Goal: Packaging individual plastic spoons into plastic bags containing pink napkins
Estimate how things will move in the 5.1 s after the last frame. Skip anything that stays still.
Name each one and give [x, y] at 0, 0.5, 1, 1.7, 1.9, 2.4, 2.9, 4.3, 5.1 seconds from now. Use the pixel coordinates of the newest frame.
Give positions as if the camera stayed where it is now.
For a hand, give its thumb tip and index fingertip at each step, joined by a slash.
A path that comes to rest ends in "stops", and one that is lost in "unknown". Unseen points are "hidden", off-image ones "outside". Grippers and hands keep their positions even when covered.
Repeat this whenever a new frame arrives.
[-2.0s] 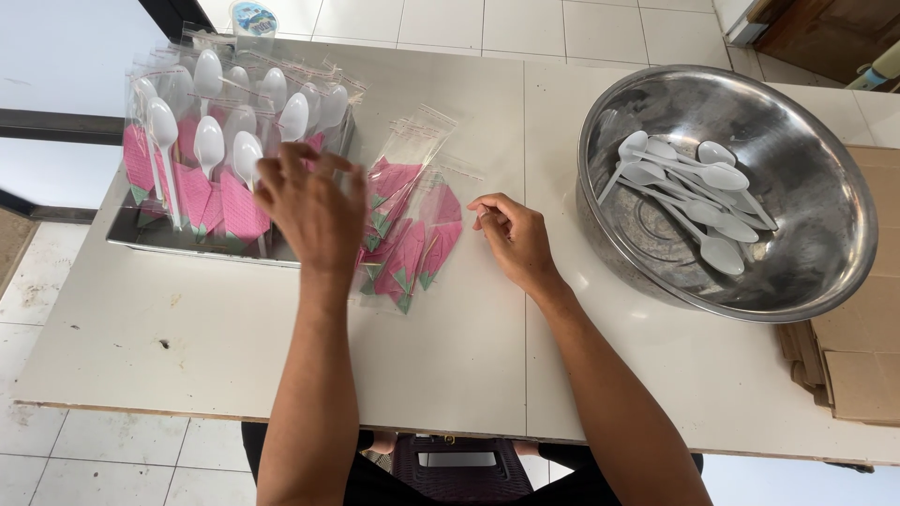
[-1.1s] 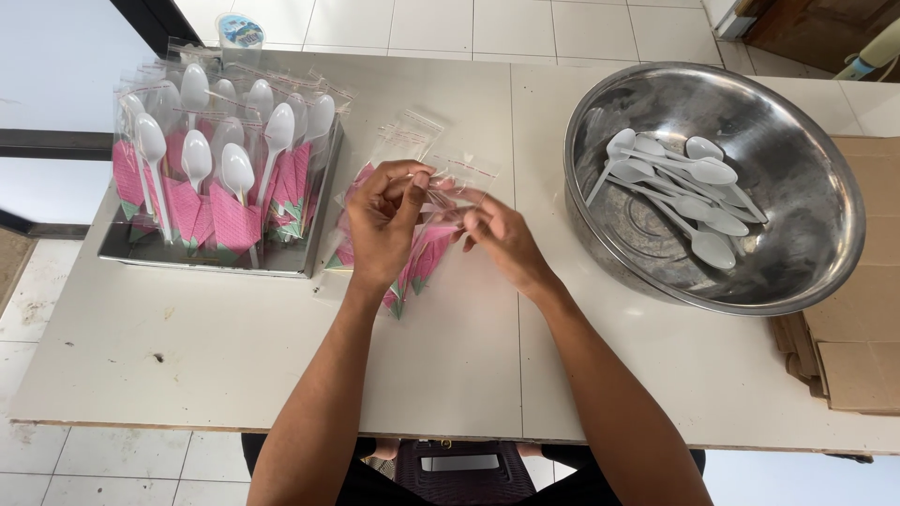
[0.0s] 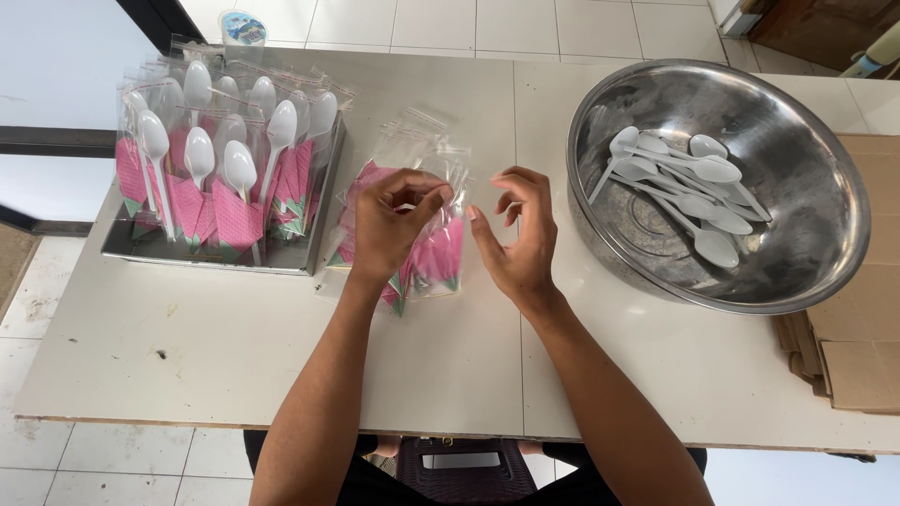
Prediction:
clear plastic bag with pink napkin: [440, 229] [440, 258] [442, 207] [472, 165] [462, 183] [435, 175] [434, 186] [424, 185] [414, 180]
left hand: [450, 189]/[444, 182] [466, 228]/[464, 216] [427, 216]/[423, 200] [425, 175]/[375, 136] [413, 170]/[362, 138] [384, 164]/[369, 145] [398, 167]/[380, 144] [375, 158]/[356, 148] [363, 158]/[349, 152]
right hand: [472, 207]/[495, 181] [461, 212]/[461, 207] [490, 195]/[493, 188] [497, 197]/[489, 167] [478, 212]/[467, 185] [465, 227]/[463, 174] [459, 232]/[452, 185] [494, 202]/[470, 204] [642, 196]/[625, 175]

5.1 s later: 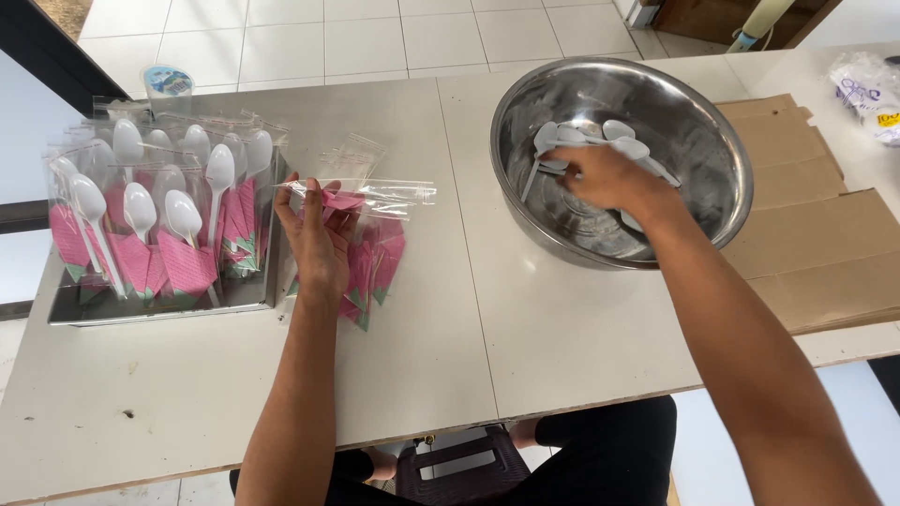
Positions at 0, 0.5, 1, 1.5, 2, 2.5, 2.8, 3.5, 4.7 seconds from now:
clear plastic bag with pink napkin: [359, 197] [357, 199] [360, 198] [366, 195] [361, 191] [352, 186] [370, 187] [381, 186] [428, 191]
white plastic spoon: hidden hidden [560, 128] [537, 128] [421, 186] [346, 196] [368, 197] [394, 187] [423, 186]
left hand: [305, 183]/[291, 180] [302, 181]/[288, 179] [305, 182]/[294, 179] [306, 184]/[314, 185] [308, 184]/[332, 182] [304, 182]/[333, 189] [314, 182]/[339, 191] [340, 191]/[339, 185] [387, 212]/[401, 200]
right hand: [562, 179]/[547, 162] [545, 183]/[552, 180] [562, 176]/[565, 117] [512, 151]/[509, 145] [398, 183]/[394, 178] [364, 188]/[359, 169] [377, 223]/[407, 127] [429, 187]/[428, 174] [423, 206]/[425, 200]

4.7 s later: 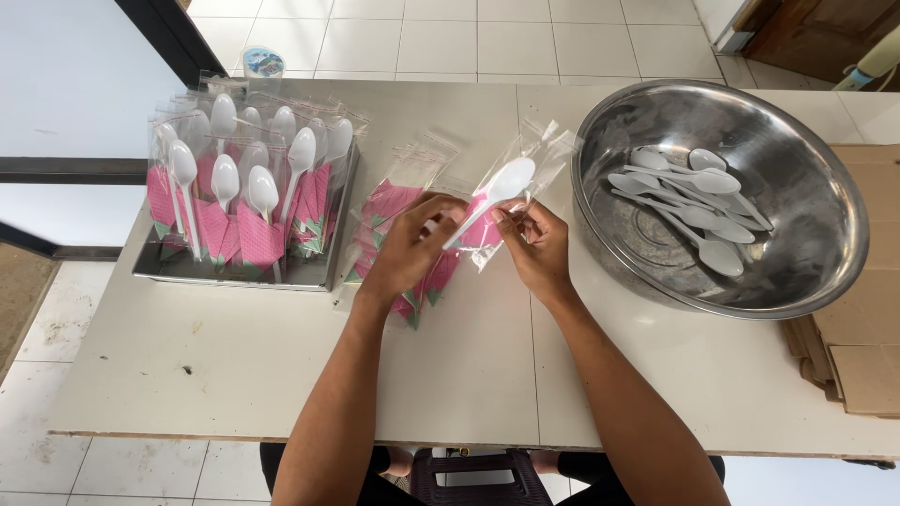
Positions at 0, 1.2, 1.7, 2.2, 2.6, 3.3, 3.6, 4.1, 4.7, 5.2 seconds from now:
clear plastic bag with pink napkin: [499, 201] [314, 217] [311, 207] [307, 222] [307, 222] [307, 222] [307, 222] [307, 222] [307, 222] [273, 215]
white plastic spoon: [495, 195] [310, 207] [309, 198] [303, 215] [303, 215] [303, 215] [303, 215] [303, 215] [303, 215] [270, 209]
bagged spoon with pink napkin: [186, 191] [186, 191] [186, 191] [186, 191] [176, 189] [173, 188] [172, 197] [176, 217] stops
bagged spoon with pink napkin: [222, 208] [222, 208] [222, 208] [222, 208] [200, 188] [189, 197] [193, 200] [194, 205] [197, 197] [193, 196]
bagged spoon with pink napkin: [262, 219] [234, 197] [236, 194] [228, 193] [217, 192] [211, 199] [214, 202] [216, 214] [223, 208] [224, 207]
left hand: [457, 218]/[472, 207] [246, 214]/[228, 199] [309, 219]/[289, 185] [262, 204]/[242, 194] [241, 230]/[229, 189] [203, 199]/[154, 194] [212, 207]/[172, 213] [203, 240]/[173, 251] [253, 224]/[210, 202] [274, 241]/[239, 189]
right hand: [493, 216]/[495, 210] [491, 212]/[470, 223] [487, 216]/[471, 225] stops

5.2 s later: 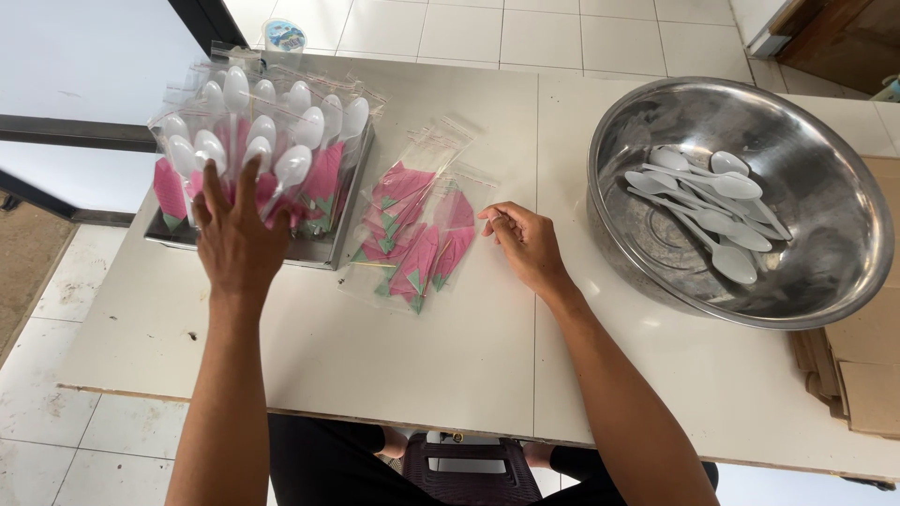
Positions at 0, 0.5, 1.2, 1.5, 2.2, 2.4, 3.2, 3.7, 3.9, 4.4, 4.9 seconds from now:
clear plastic bag with pink napkin: [412, 179] [412, 179] [435, 168] [436, 171] [458, 192] [485, 200] [474, 257] [470, 259] [470, 253] [463, 248] [471, 225]
left hand: [286, 215]/[255, 159] [283, 208]/[263, 160] [437, 186]/[434, 172] [437, 185]/[436, 182] [463, 182]/[467, 180] [480, 208]/[488, 207] [479, 213]/[475, 212] [480, 216]/[486, 212] [482, 216]/[484, 211] [483, 211]/[477, 207] [464, 213]/[467, 202]
right hand: [494, 217]/[480, 219] [493, 219]/[482, 221] [499, 217]/[486, 220] [499, 217]/[486, 220] [533, 192]/[541, 166] [536, 181]/[530, 169] [506, 205]/[516, 171] [509, 203]/[503, 197] [513, 201]/[526, 171] [491, 210]/[492, 188] [518, 201]/[511, 196]

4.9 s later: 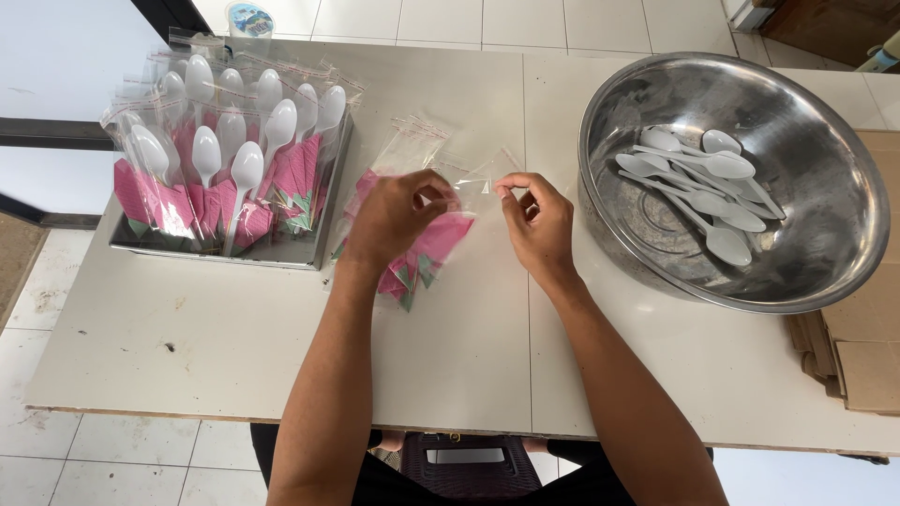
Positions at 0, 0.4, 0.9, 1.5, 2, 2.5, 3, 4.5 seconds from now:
clear plastic bag with pink napkin: [457, 218] [461, 194] [451, 156] [440, 169] [442, 167] [439, 171] [430, 171] [424, 167]
left hand: [449, 206]/[452, 194] [447, 177]/[429, 152] [425, 141]/[386, 119] [413, 147]/[378, 104] [408, 149]/[375, 106] [406, 147]/[385, 113] [394, 140]/[376, 125] [392, 136]/[375, 123]
right hand: [505, 191]/[498, 186] [500, 194]/[496, 185] [481, 204]/[482, 167] [453, 231]/[445, 179] [458, 235]/[440, 187] [455, 243]/[452, 187] [467, 229]/[452, 195] [609, 217]/[627, 217]

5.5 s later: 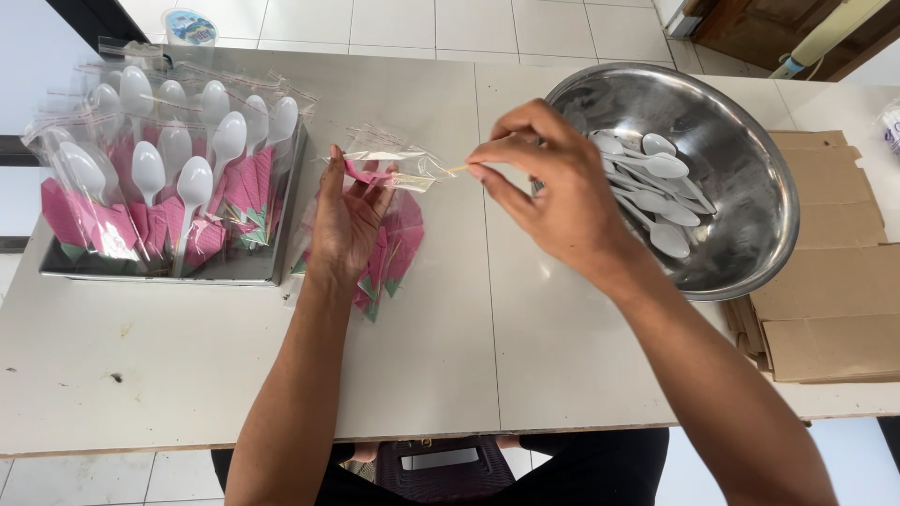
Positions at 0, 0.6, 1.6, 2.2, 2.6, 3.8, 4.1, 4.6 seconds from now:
clear plastic bag with pink napkin: [390, 171] [379, 160] [366, 150] [383, 154] [389, 161] [435, 172] [452, 170] [218, 147]
white plastic spoon: hidden hidden [658, 201] [662, 125] [469, 166] [440, 174] [459, 173] [219, 130]
wooden toothpick: [456, 170] [371, 174] [361, 167] [374, 170] [385, 172] [434, 183] hidden hidden
left hand: [332, 148]/[344, 157] [322, 152]/[341, 166] [304, 152]/[330, 151] [317, 152]/[340, 162] [330, 151]/[347, 162] [379, 155]/[383, 161] [412, 197]/[403, 185] [213, 191]/[197, 181]
right hand: [481, 167]/[472, 162] [576, 134]/[575, 121] [709, 205]/[690, 201] [731, 115]/[712, 96] [526, 153]/[518, 156] [455, 183]/[457, 180] [482, 168]/[478, 179] [483, 177]/[453, 180]

